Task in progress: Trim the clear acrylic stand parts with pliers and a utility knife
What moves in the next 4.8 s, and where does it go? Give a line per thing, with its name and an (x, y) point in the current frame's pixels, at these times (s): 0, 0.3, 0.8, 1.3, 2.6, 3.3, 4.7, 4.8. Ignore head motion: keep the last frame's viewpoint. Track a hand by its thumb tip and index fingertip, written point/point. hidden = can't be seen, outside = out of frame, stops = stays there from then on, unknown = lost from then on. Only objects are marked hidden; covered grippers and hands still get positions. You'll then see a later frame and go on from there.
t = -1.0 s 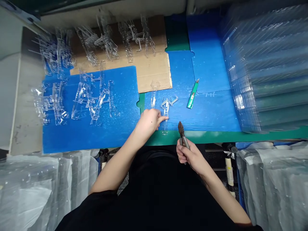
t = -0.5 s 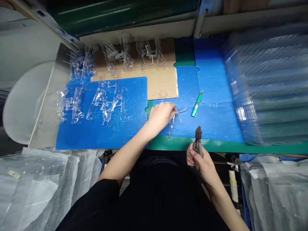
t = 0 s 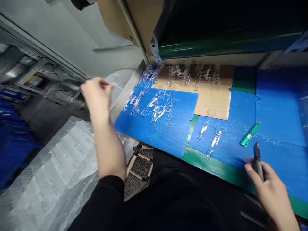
metal cutting pliers: (258, 164) (287, 127) (285, 131) stops
green utility knife: (250, 135) (250, 135) (255, 130) hidden (207, 170) (225, 175) (211, 180) (211, 180)
clear acrylic stand part: (215, 142) (215, 142) (228, 135) (196, 150) (189, 158) (196, 166) (203, 175) (202, 175)
left hand: (112, 86)/(107, 91) (189, 116)/(183, 118) (226, 142)/(223, 143) (195, 152)/(199, 150) (195, 161)/(198, 161) (198, 168)/(203, 171) (206, 176)/(207, 184) (205, 176)/(206, 184)
right hand: (245, 162)/(246, 161) (278, 133)/(297, 133) (254, 125)/(261, 127) unknown

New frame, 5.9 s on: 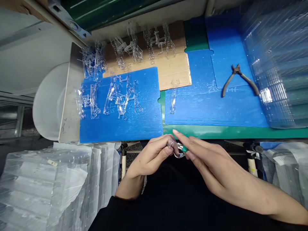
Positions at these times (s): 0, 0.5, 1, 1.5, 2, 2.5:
green utility knife: (183, 149) (196, 138) (198, 133) (188, 140) (185, 138) (170, 141)
clear acrylic stand part: (174, 148) (174, 149) (172, 150) (142, 136) (152, 138) (151, 139)
left hand: (172, 149)/(176, 155) (174, 151)/(178, 158) (171, 152)/(177, 158) (113, 131)/(117, 125) (162, 140)/(164, 131) (157, 144)/(158, 140)
right hand: (190, 156)/(171, 131) (178, 144)/(174, 125) (176, 133)/(180, 145) (168, 143)/(169, 138) (170, 140)/(168, 139) (170, 145)/(162, 138)

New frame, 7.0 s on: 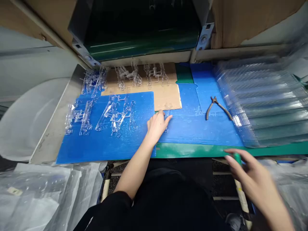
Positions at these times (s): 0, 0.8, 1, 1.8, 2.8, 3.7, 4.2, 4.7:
green utility knife: (237, 158) (179, 145) (174, 159) (170, 165) (177, 154) (168, 173) (167, 175) (169, 171)
clear acrylic stand part: (167, 120) (152, 149) (149, 155) (151, 160) (154, 161) (157, 173) (157, 174) (157, 169)
left hand: (170, 115)/(165, 115) (156, 152)/(161, 151) (152, 157)/(157, 155) (154, 162)/(159, 160) (156, 165)/(161, 163) (156, 172)/(157, 180) (156, 173)/(156, 181) (157, 171)/(161, 179)
right hand: (228, 156)/(227, 154) (172, 150)/(167, 142) (172, 163)/(161, 149) (173, 169)/(159, 152) (175, 158)/(168, 142) (169, 177)/(158, 171) (168, 182)/(157, 176) (168, 179)/(161, 175)

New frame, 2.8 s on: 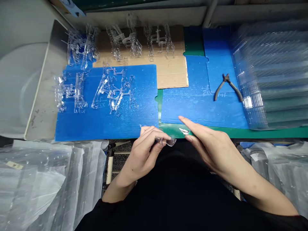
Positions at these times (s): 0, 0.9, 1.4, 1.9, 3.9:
green utility knife: (187, 133) (177, 151) (177, 154) (178, 149) hidden
clear acrylic stand part: (163, 139) (167, 151) (166, 152) (166, 148) outside
left hand: (164, 143)/(171, 142) (166, 150)/(166, 158) (166, 151)/(165, 159) (166, 149)/(170, 157) outside
right hand: (187, 137)/(178, 119) (181, 155)/(169, 149) (182, 160)/(169, 154) (180, 157)/(172, 153) unknown

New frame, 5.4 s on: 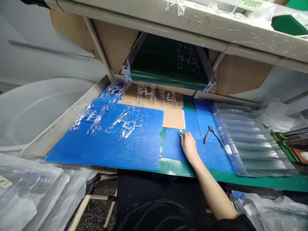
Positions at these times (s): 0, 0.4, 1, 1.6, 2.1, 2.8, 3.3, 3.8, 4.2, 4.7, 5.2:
metal cutting pliers: (212, 134) (219, 127) (216, 129) (177, 161) (169, 164) (170, 164) (181, 156) (190, 159) (198, 169) (191, 173) (190, 167)
green utility knife: (182, 133) (189, 135) stops
clear acrylic stand part: (180, 56) (180, 56) (183, 62) (158, 141) (160, 147) (163, 147) (176, 147) (166, 136) (168, 130) stops
clear acrylic stand part: (194, 62) (194, 62) (200, 65) (179, 133) (184, 144) (185, 145) (192, 149) (196, 143) (196, 143) (186, 146) (185, 140)
clear plastic runner scrap: (187, 60) (187, 60) (193, 59) (170, 141) (173, 151) (176, 152) (181, 147) (183, 147) (183, 147) (173, 152) (191, 145)
right hand: (178, 137)/(180, 136) (200, 132)/(210, 129) (209, 139)/(216, 138) (174, 170)/(174, 177) (166, 177)/(167, 179) (169, 179)/(169, 180) (173, 165)/(176, 170) (180, 169)/(180, 170) (190, 174)/(186, 183) (184, 186)/(182, 186) (181, 177)/(179, 180)

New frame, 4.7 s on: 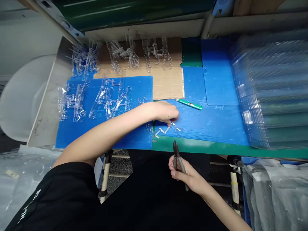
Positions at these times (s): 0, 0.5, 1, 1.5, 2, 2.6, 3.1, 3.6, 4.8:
metal cutting pliers: (178, 159) (173, 155) (168, 154) (167, 153) (171, 143) (185, 151) (179, 155) (174, 143) (186, 114)
green utility knife: (190, 104) (190, 104) (190, 104) (190, 104) (190, 104) (190, 104) (190, 104) (190, 104) (181, 150)
clear acrylic stand part: (174, 125) (161, 122) (158, 134) (158, 135) (165, 134) (165, 122) stops
clear plastic runner scrap: (163, 131) (179, 125) (175, 134) (175, 136) (173, 126) (176, 96) hidden hidden hidden
left hand: (168, 126)/(169, 124) (169, 122)/(160, 125) (161, 132)/(157, 138) (162, 134)/(158, 139) (172, 127)/(164, 132) (173, 109)/(170, 101) (152, 90)/(153, 92) (146, 94)/(145, 88) (176, 151)/(177, 150)
right hand: (170, 172)/(171, 168) (167, 162)/(168, 163) (163, 164)/(166, 164) (163, 163)/(165, 164) (166, 150)/(172, 151) (178, 156)/(181, 158) (175, 156)/(178, 157) (177, 148)/(176, 140) (172, 136)/(171, 145)

